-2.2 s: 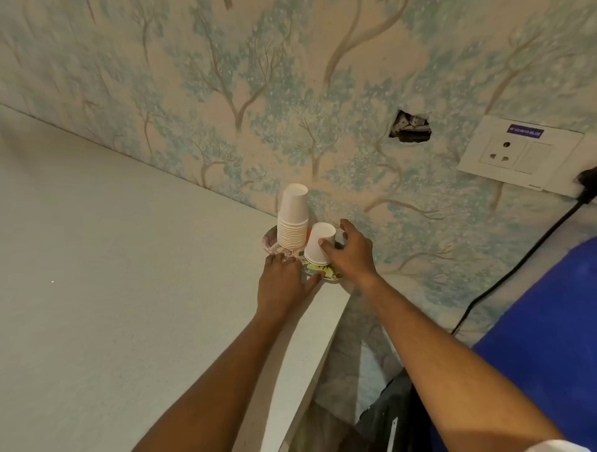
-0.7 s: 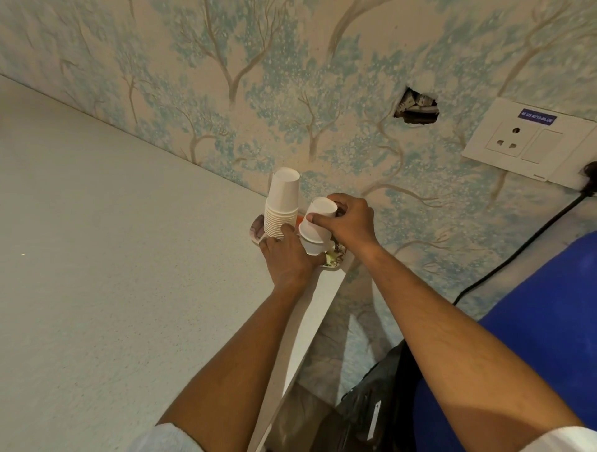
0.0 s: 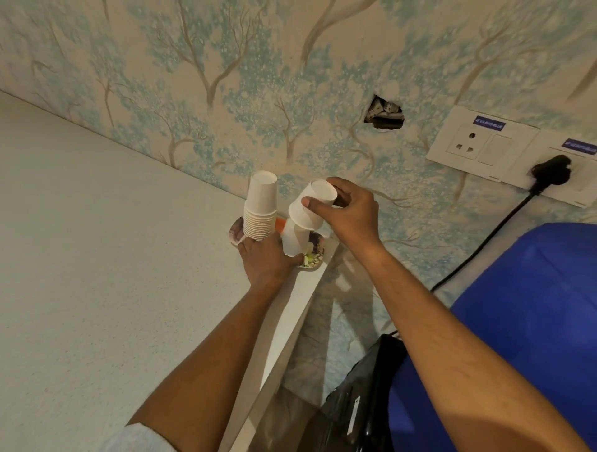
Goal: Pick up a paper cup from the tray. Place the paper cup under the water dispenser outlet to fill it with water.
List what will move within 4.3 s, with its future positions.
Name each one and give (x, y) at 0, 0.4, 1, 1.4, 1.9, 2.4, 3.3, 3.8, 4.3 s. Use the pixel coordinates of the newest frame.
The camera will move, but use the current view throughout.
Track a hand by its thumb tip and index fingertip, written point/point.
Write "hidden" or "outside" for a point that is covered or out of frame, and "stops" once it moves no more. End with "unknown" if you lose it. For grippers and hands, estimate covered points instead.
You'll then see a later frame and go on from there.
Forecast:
white paper cup: (312, 204) (328, 215) (375, 285) (412, 407) outside outside outside outside outside
left hand: (303, 256)/(281, 237) (303, 253)/(275, 233) (376, 350)/(338, 284) outside/(397, 397) outside outside outside outside outside
right hand: (306, 201)/(319, 187) (326, 209)/(340, 193) (401, 294)/(401, 270) (455, 440)/(412, 383) outside outside outside outside outside

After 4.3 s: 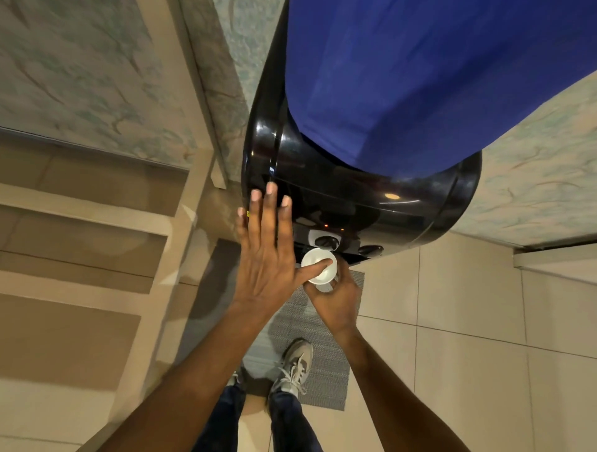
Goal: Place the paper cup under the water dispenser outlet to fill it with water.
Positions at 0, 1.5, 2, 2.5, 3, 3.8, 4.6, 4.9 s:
white paper cup: (319, 267) (317, 251) (318, 252) stops
left hand: (330, 259)/(277, 193) (328, 245)/(278, 186) (327, 241)/(279, 188) (326, 238)/(281, 187) stops
right hand: (304, 278)/(326, 257) (304, 250)/(318, 242) (299, 252)/(318, 243) (301, 251)/(321, 240) (303, 253)/(321, 241) stops

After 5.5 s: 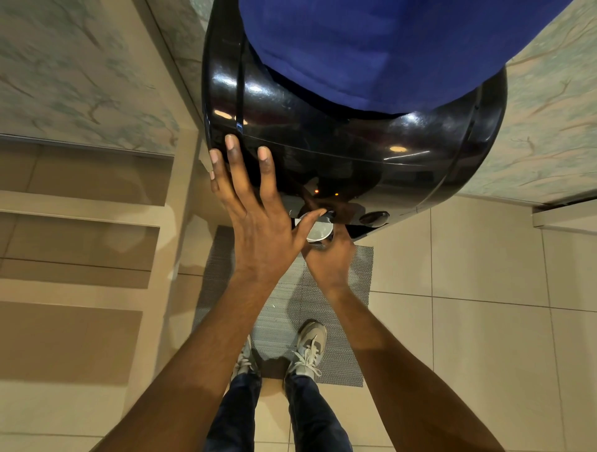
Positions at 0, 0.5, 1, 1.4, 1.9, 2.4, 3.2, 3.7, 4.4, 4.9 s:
white paper cup: (318, 231) (318, 231) (318, 231) (318, 232) (316, 229) (317, 230) (318, 229) (316, 238) (320, 262) (351, 257)
left hand: (327, 208)/(256, 147) (327, 207)/(256, 147) (327, 207)/(255, 148) (326, 205)/(253, 145) (328, 220)/(255, 148) (320, 215)/(248, 148) (317, 213)/(246, 151) (285, 230)/(235, 190) (266, 242)/(247, 202) (331, 329)/(298, 207)
right hand: (297, 234)/(319, 219) (296, 235)/(319, 219) (297, 235)/(319, 221) (295, 236)/(319, 220) (297, 239)/(319, 225) (298, 237)/(321, 222) (297, 237)/(320, 222) (295, 249)/(322, 227) (294, 278)/(329, 241) (282, 305)/(369, 205)

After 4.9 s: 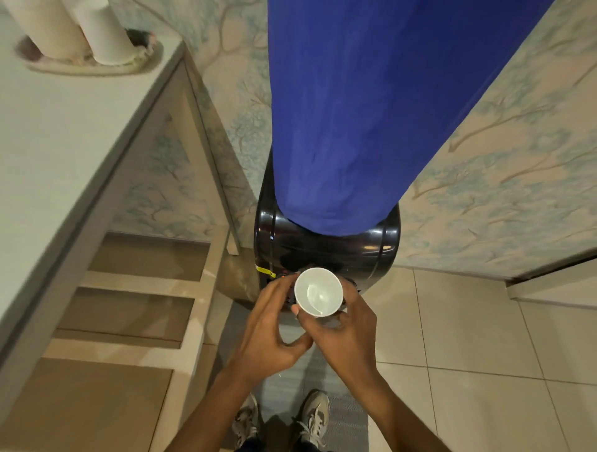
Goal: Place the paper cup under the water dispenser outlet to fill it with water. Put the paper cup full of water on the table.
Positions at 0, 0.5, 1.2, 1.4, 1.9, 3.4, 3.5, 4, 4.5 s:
white paper cup: (318, 293) (318, 265) (302, 241) (294, 236) (226, 211) outside outside outside outside
left hand: (314, 329)/(300, 276) (318, 299)/(301, 241) (306, 279)/(281, 211) (299, 274)/(272, 213) (261, 272)/(216, 214) outside outside outside outside
right hand: (294, 312)/(324, 274) (288, 288)/(323, 239) (267, 267)/(308, 213) (259, 264)/(297, 210) (193, 244)/(228, 181) outside outside outside outside

